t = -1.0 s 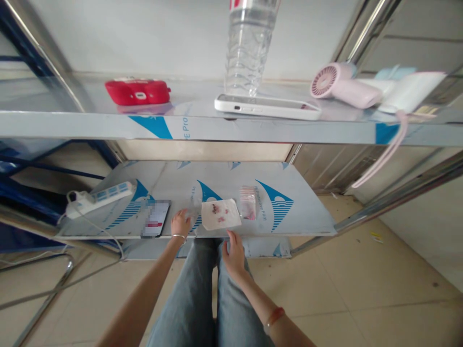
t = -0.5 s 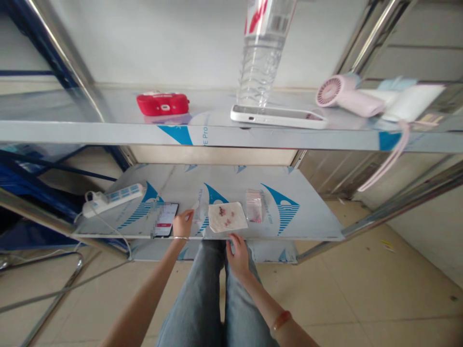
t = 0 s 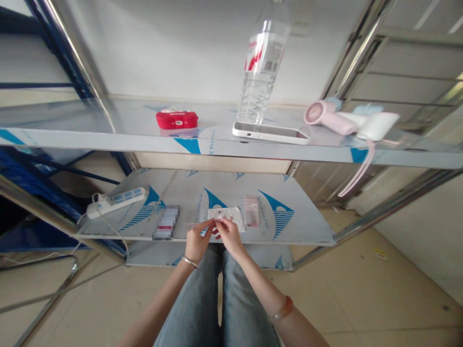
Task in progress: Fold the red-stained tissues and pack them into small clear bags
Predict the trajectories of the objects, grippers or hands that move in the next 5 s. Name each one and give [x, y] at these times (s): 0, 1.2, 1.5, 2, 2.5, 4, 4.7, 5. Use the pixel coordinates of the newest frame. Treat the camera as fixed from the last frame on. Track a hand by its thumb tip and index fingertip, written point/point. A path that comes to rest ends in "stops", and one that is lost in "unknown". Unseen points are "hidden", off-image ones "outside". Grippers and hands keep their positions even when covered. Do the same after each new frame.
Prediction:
small clear zip bag: [215, 227] [219, 227] [218, 229] [223, 238] [220, 240] [223, 221] [214, 217] [214, 218]
left hand: [211, 227]/[216, 221] [216, 230]/[216, 235] [213, 230]/[211, 233] [221, 240]/[221, 244] [213, 239]/[212, 243] [224, 224]/[221, 212] [218, 220]/[212, 208] [217, 221]/[211, 209]
right hand: [214, 220]/[213, 224] [222, 226]/[223, 231] [220, 229]/[220, 233] [224, 237]/[227, 244] [226, 242]/[227, 247] [232, 219]/[229, 216] [225, 227]/[226, 226] [224, 226]/[225, 225]

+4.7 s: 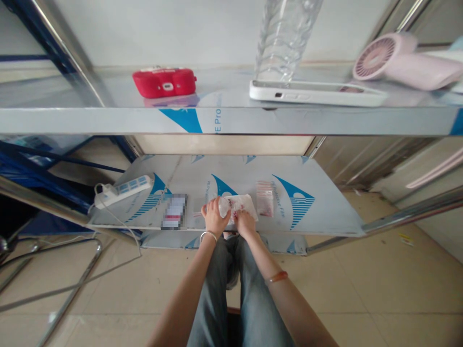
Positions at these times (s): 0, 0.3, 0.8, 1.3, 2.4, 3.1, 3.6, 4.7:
right hand: [236, 216]/[237, 215] [235, 215]/[236, 213] [233, 217]/[234, 217] [233, 216]/[233, 218] [238, 214]/[240, 214] [234, 200]/[233, 200] [237, 213]/[239, 210] [237, 205]/[238, 207]

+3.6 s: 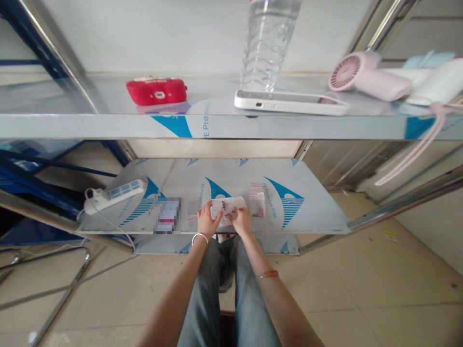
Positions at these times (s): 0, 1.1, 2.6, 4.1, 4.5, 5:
right hand: [230, 215]/[232, 212] [230, 207]/[231, 209] [231, 214]/[233, 213] [231, 215]/[233, 214] [233, 212]/[234, 212] [233, 206]/[232, 206]

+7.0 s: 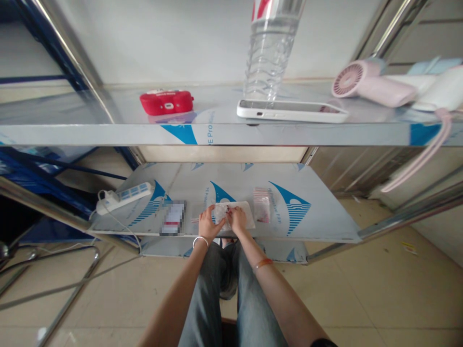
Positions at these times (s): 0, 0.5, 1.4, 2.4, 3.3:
small clear zip bag: [218, 212] [217, 214] [237, 216] [236, 212] [226, 207]
left hand: [223, 218]/[216, 206] [222, 219]/[216, 207] [236, 201]/[239, 201] [230, 206]/[229, 207] [223, 205]/[224, 205]
right hand: [228, 211]/[227, 213] [222, 210]/[222, 210] [242, 204]/[238, 203] [245, 203]/[245, 203] [229, 207]/[229, 207]

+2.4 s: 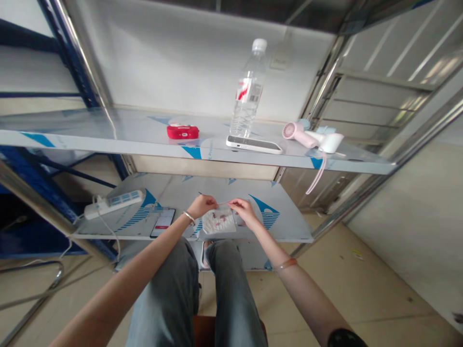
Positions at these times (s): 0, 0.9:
right hand: [230, 205]/[229, 205] [217, 211]/[216, 211]

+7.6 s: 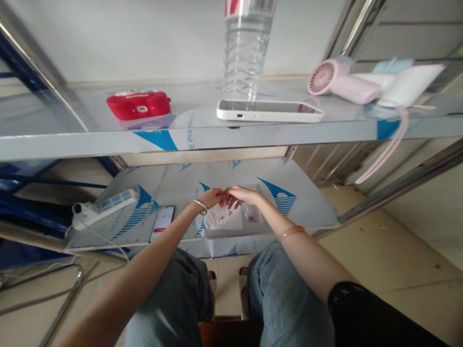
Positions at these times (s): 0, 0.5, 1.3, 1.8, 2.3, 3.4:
small clear zip bag: [224, 201] [223, 202] [220, 199] [221, 196] [220, 200] [214, 206]
right hand: [227, 195]/[223, 202] [223, 198]/[221, 204] [222, 200]/[226, 204] [219, 197]/[218, 196] [221, 207]/[218, 199] [223, 221]/[222, 220]

